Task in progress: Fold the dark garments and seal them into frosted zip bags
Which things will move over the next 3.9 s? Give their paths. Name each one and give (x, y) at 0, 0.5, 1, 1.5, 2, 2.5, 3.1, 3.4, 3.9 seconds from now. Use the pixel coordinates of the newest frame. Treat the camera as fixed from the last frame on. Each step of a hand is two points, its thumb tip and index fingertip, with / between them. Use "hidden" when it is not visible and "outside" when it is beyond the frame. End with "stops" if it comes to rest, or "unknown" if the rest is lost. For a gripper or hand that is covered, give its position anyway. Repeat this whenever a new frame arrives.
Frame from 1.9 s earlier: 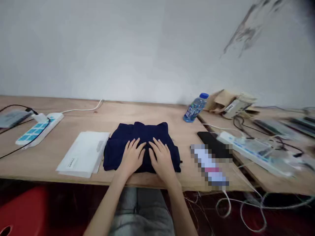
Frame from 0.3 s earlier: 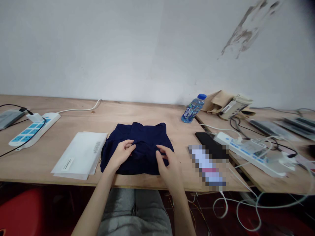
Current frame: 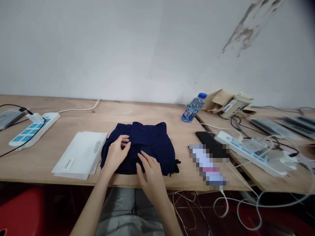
navy underwear: (138, 146) (141, 154) (147, 155) (137, 147) (136, 149) (135, 149) (136, 147) stops
left hand: (130, 143)/(130, 137) (154, 146)/(142, 145) (155, 141)/(150, 145) (139, 136)/(135, 141) (136, 145)/(141, 139) (135, 152)/(140, 141) (125, 143)/(126, 138) (126, 146)/(124, 148) (125, 147)/(124, 147)
right hand: (139, 164)/(137, 154) (136, 177)/(133, 163) (154, 157)/(159, 153) (138, 162)/(138, 150) (144, 158)/(139, 150) (142, 160)/(139, 152) (149, 148)/(150, 144) (145, 147)/(149, 143) (138, 149)/(145, 137)

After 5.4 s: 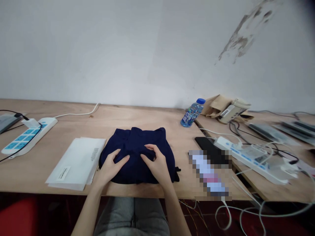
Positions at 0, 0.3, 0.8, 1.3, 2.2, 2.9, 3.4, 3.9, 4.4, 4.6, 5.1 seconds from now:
navy underwear: (134, 152) (132, 151) (102, 128) (99, 129) stops
navy underwear: (160, 141) (160, 141) (160, 141) (160, 141) (139, 155) (140, 152) (143, 156) (142, 149) stops
left hand: (128, 155)/(128, 149) (122, 149)/(119, 141) (96, 125)/(94, 121) (123, 147)/(123, 140) (112, 176)/(116, 169) (106, 166)/(108, 162) (109, 156)/(110, 154) (132, 144)/(133, 138) (139, 156)/(136, 142) (139, 156)/(136, 142) (147, 160)/(142, 146)
right hand: (144, 153)/(145, 146) (146, 155)/(145, 147) (148, 158)/(145, 157) (149, 158)/(147, 155) (172, 179)/(168, 169) (184, 167)/(180, 162) (183, 158)/(177, 154) (168, 142)/(167, 138) (160, 150)/(158, 143) (165, 148)/(160, 140) (162, 142)/(162, 141)

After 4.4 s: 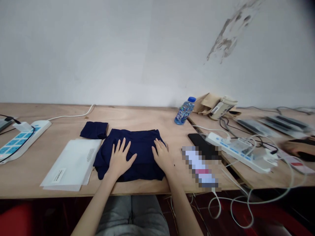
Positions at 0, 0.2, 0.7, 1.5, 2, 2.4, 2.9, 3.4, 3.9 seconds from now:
navy underwear: (137, 147) (137, 147) (138, 145) (135, 147) (129, 144) (125, 144) (136, 152) (137, 157) (143, 150)
left hand: (135, 154)/(131, 141) (135, 155)/(131, 141) (142, 157)/(138, 145) (161, 156)/(161, 155) (147, 150)/(143, 149) (124, 151)/(125, 149) (137, 146)/(136, 149) (147, 143)/(145, 141) (150, 136)/(147, 142)
right hand: (154, 147)/(153, 141) (160, 145)/(155, 138) (156, 140)/(157, 139) (156, 133)/(159, 133) (141, 130)/(146, 131) (135, 138)/(135, 138) (148, 161)/(144, 159) (144, 156)/(146, 160) (155, 154)/(155, 149)

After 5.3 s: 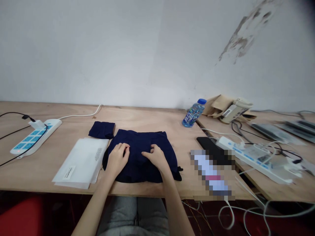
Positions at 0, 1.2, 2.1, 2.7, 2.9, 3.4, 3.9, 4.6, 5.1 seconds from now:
navy underwear: (136, 153) (125, 123) stops
navy underwear: (162, 142) (162, 142) (141, 156) (142, 155) (141, 155) (140, 153) (142, 162) (143, 167) (144, 166)
left hand: (127, 148)/(129, 148) (119, 160)/(122, 158) (122, 132)/(126, 130) (127, 134)/(130, 132) (126, 133)/(127, 132) (121, 130)/(118, 131) (105, 177)/(104, 173) (135, 162)/(136, 150) (127, 162)/(126, 150)
right hand: (143, 152)/(148, 147) (130, 122)/(132, 119) (161, 134)/(158, 135) (165, 130)/(162, 129) (166, 130)/(164, 131) (167, 135)/(166, 137) (184, 177)/(180, 172) (153, 159)/(151, 152) (171, 159)/(169, 157)

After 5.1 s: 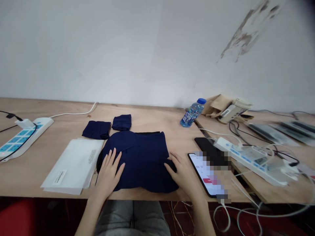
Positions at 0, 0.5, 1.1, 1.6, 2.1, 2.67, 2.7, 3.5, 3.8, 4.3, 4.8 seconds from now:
navy underwear: (140, 169) (132, 159) (129, 167) (133, 172) (119, 165) (119, 167) (116, 169) (132, 170) (128, 168) (123, 167) (140, 119)
left hand: (123, 165)/(122, 151) (144, 166)/(148, 160) (127, 158)/(128, 152) (126, 161)/(129, 162) (150, 154)/(143, 161) (124, 150)/(124, 157) (120, 151)/(121, 157) (129, 166)/(133, 153) (120, 163)/(121, 151) (115, 165)/(114, 155) (118, 167)/(118, 158)
right hand: (168, 162)/(167, 159) (151, 158)/(150, 157) (138, 176)/(133, 170) (146, 173)/(149, 170) (146, 165)/(150, 168) (121, 172)/(119, 164) (117, 174)/(115, 165) (138, 169)/(137, 164) (134, 159)/(137, 156) (126, 163)/(128, 155) (142, 117)/(143, 115)

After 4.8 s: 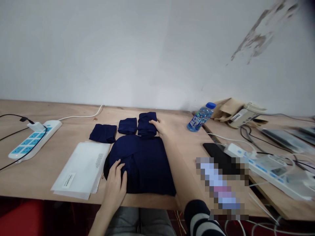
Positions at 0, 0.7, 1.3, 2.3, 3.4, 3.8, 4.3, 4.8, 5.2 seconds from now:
navy underwear: (142, 164) (142, 164) (148, 163) (146, 167) (152, 175) (136, 173) (139, 173) (134, 170) (134, 171)
left hand: (125, 172)/(125, 163) (124, 172)/(126, 164) (131, 136)/(135, 135) (119, 180)/(122, 176) (149, 176)/(152, 163) (163, 188)/(156, 174) (142, 167)/(142, 165) (148, 163)/(146, 172) (141, 158)/(142, 161)
right hand: (149, 121)/(149, 119) (157, 133)/(156, 130) (168, 139)/(163, 136) (186, 180)/(183, 174) (175, 167)/(174, 166) (155, 161)/(155, 165) (158, 175)/(156, 170) (161, 183)/(158, 176) (150, 171)/(151, 164)

